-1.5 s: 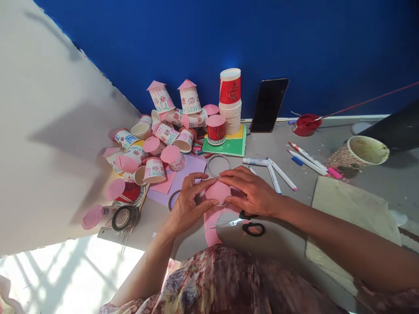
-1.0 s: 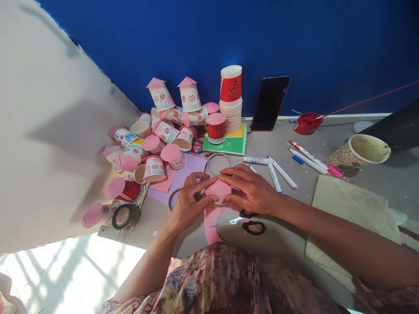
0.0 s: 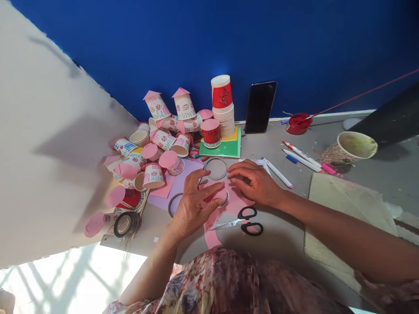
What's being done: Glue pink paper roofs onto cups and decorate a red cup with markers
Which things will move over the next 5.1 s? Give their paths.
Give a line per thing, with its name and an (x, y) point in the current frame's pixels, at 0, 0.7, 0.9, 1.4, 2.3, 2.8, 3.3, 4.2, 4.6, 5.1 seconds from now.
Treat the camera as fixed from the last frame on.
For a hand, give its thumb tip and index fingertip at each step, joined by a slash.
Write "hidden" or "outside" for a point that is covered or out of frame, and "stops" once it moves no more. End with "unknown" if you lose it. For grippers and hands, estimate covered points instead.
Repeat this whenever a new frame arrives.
white decorated paper cup with pink roof: (219, 194) (221, 191) (220, 191) (217, 195) (215, 189) (215, 189) (214, 192) (216, 182) stops
left hand: (220, 200)/(222, 186) (225, 192)/(229, 189) (225, 192)/(229, 189) (224, 209)/(206, 171) (179, 179)/(189, 164) (188, 175)/(208, 168) (209, 182)/(207, 167) (200, 184)/(197, 182) stops
right hand: (231, 179)/(227, 181) (232, 179)/(227, 182) (231, 179)/(227, 182) (231, 197)/(218, 185) (233, 185)/(233, 191) (233, 186)/(237, 194) (232, 190)/(235, 196) (231, 181)/(241, 195) (230, 182)/(238, 195) (231, 182)/(237, 194)

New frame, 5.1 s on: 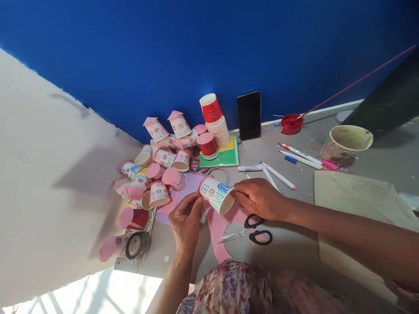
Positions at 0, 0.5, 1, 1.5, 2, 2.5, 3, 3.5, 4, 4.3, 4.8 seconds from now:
white decorated paper cup with pink roof: (217, 194) (218, 201) (219, 203) (220, 203) (219, 204) (217, 199) (217, 199) (218, 196) (217, 197) (218, 197) (218, 192)
left hand: (201, 197)/(200, 195) (201, 194)/(202, 182) (208, 193)/(207, 185) (209, 196)/(208, 186) (209, 197)/(207, 186) (203, 197)/(202, 181) (206, 198)/(204, 182) (191, 192)/(203, 182) (206, 196)/(204, 181) (206, 197)/(204, 183) (206, 197)/(200, 180)

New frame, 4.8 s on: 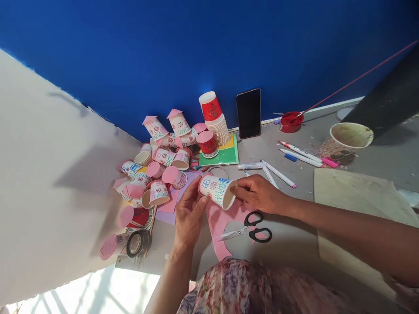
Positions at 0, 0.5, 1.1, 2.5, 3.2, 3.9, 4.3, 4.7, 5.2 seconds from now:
white decorated paper cup with pink roof: (217, 190) (217, 188) (217, 187) (104, 171) (139, 146) (139, 142) stops
left hand: (206, 195)/(200, 178) (204, 196)/(201, 184) (203, 196)/(197, 181) (99, 171)/(74, 167) (133, 145)/(120, 137) (208, 99)/(195, 94) (205, 99)/(195, 98) (206, 99)/(196, 98) (209, 100)/(199, 98)

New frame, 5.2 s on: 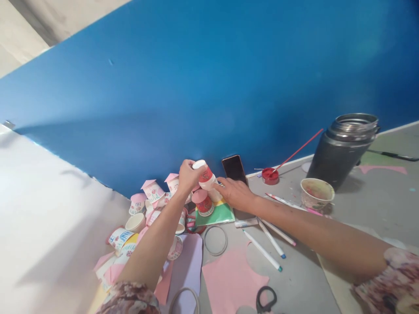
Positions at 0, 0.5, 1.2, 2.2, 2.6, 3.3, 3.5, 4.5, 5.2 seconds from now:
red paper cup: (204, 173) (189, 157) (217, 227) (214, 236) (224, 239) (229, 243) (226, 246) (235, 247) (237, 251)
white marker with blue end: (272, 239) (272, 239) (272, 239) (272, 239) (272, 239) (272, 239) (272, 239) (275, 243) (271, 267)
left hand: (205, 166)/(197, 165) (187, 150)/(178, 150) (200, 230)/(203, 222) (205, 231)/(210, 223) (212, 231)/(222, 229) (216, 237)/(230, 230) (214, 237)/(229, 230) (221, 237)/(239, 238) (226, 243)/(234, 241)
right hand: (222, 192)/(212, 186) (221, 193)/(213, 187) (276, 217)/(275, 223) (264, 217)/(267, 227) (275, 229)/(278, 223) (278, 225)/(284, 226) (277, 223)/(282, 221) (264, 251)/(255, 248) (263, 269)/(252, 269)

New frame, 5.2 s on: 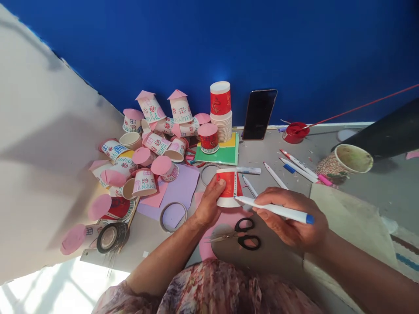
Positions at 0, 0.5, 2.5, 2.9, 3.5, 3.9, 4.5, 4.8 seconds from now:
white marker with blue end: (275, 209) (273, 209) (270, 215) (270, 218) (272, 215) (271, 214) (268, 219) (273, 215)
right hand: (260, 208)/(252, 206) (260, 208)/(253, 206) (257, 215)/(251, 214) (256, 219)/(252, 220) (257, 213)/(252, 214) (256, 212)/(253, 210) (253, 217)/(249, 215) (256, 212)/(255, 211)

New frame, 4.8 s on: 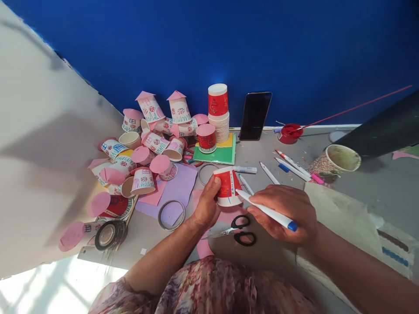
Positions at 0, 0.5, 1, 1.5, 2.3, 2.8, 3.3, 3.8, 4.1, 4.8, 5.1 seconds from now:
white marker with blue end: (266, 209) (262, 217) (267, 213) (269, 213) (275, 210) (277, 206) (275, 216) (277, 213) (279, 209) (279, 216) (278, 215)
right hand: (251, 207)/(249, 206) (246, 214)/(245, 212) (249, 209)/(247, 207) (252, 208)/(251, 206) (255, 206)/(254, 206) (260, 201)/(257, 204) (259, 211)/(256, 216) (260, 208)/(257, 214) (261, 205)/(258, 208) (260, 211)/(258, 219) (262, 209)/(258, 217)

